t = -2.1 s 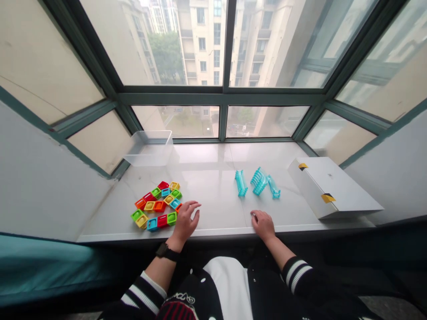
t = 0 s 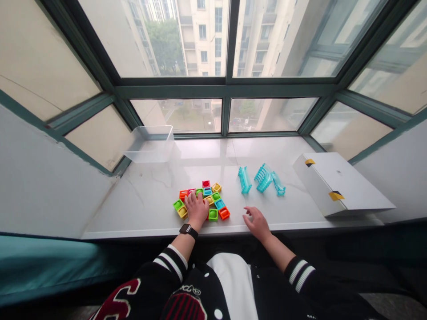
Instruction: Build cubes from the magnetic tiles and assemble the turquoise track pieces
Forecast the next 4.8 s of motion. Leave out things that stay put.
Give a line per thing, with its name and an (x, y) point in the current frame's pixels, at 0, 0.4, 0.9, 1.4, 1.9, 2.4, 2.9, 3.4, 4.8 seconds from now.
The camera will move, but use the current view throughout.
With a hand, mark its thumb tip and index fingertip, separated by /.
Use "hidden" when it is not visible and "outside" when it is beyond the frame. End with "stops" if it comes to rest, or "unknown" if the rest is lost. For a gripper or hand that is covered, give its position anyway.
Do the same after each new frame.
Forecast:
orange magnetic block: (224, 213) (231, 214) (235, 215) (238, 214) (250, 209) (239, 210) (237, 208) (250, 209) (265, 199)
blue magnetic block: (220, 204) (225, 207) (231, 208) stops
green magnetic block: (213, 214) (219, 218) (226, 217) stops
left hand: (205, 200)/(203, 194) (210, 203)/(208, 194) (223, 204)/(221, 194) (230, 211)/(233, 204) (230, 210)/(232, 203) (237, 218)/(239, 204) (236, 215)/(234, 204) (222, 207)/(220, 196) (220, 206)/(220, 196)
right hand: (246, 215)/(243, 209) (231, 219)/(229, 207) (236, 219)/(232, 207) (239, 220)/(236, 208) (254, 209)/(251, 204) (244, 213)/(240, 202) (234, 216)/(237, 199) (246, 216)/(250, 203) (261, 203)/(266, 194)

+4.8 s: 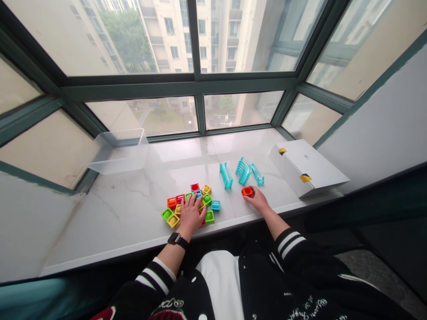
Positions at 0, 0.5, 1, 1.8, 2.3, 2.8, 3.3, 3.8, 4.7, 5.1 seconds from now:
blue magnetic block: (216, 205) (216, 205) (224, 204) (220, 209) (218, 211) (224, 207) (243, 204) (266, 191) (261, 190) (261, 190)
left hand: (204, 207)/(203, 197) (204, 207)/(203, 196) (204, 207)/(203, 197) (222, 216)/(218, 202) (218, 218)/(217, 207) (223, 214)/(221, 201) (235, 221)/(237, 204) (233, 220)/(234, 212) (228, 220)/(230, 213) (226, 220)/(228, 214)
right hand: (244, 196)/(248, 187) (231, 206)/(231, 197) (223, 207)/(224, 202) (223, 217)/(220, 205) (217, 224)/(217, 202) (222, 214)/(223, 197) (239, 212)/(242, 196) (263, 195)/(267, 186) (265, 179)/(263, 183) (264, 176)/(260, 181)

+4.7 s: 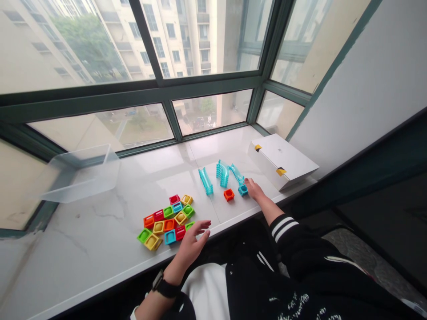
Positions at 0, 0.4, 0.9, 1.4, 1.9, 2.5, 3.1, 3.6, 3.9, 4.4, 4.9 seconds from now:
green magnetic block: (189, 227) (189, 227) (189, 227) (189, 227) (189, 227) (189, 227) (189, 227) (189, 227) (189, 231) (201, 221) (190, 230)
left hand: (209, 230)/(211, 223) (207, 230)/(210, 223) (207, 231)/(209, 224) (206, 232)/(208, 224) (204, 232)/(206, 225) (188, 229)/(190, 224) (173, 231)/(175, 225) (178, 235)/(180, 222) (181, 235)/(184, 223) (181, 234)/(184, 223) (196, 230)/(193, 221)
right hand: (245, 179)/(245, 183) (244, 176)/(242, 181) (240, 190)/(245, 180) (242, 193)/(243, 183) (242, 194)/(245, 182) (228, 208)/(226, 196) (232, 207)/(227, 199) (198, 237)/(190, 221) (196, 234)/(189, 224) (207, 224)/(204, 214) (197, 235)/(190, 222)

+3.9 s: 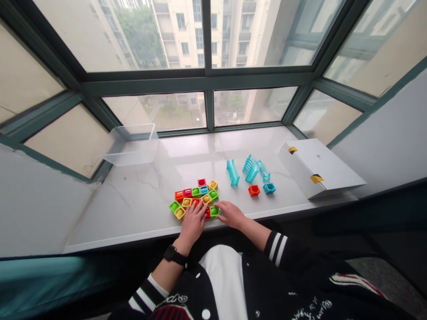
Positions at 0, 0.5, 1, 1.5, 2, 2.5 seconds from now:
green magnetic block: (214, 212) (229, 204) (221, 209) (221, 213) (223, 210) (236, 195)
left hand: (205, 214)/(208, 204) (205, 213)/(209, 204) (223, 212)/(219, 204) (223, 214)/(220, 207) stops
right hand: (217, 217)/(213, 206) (231, 210)/(229, 200) (223, 216)/(219, 203) (221, 220)/(218, 202) (222, 219)/(219, 202) (235, 201)/(235, 187)

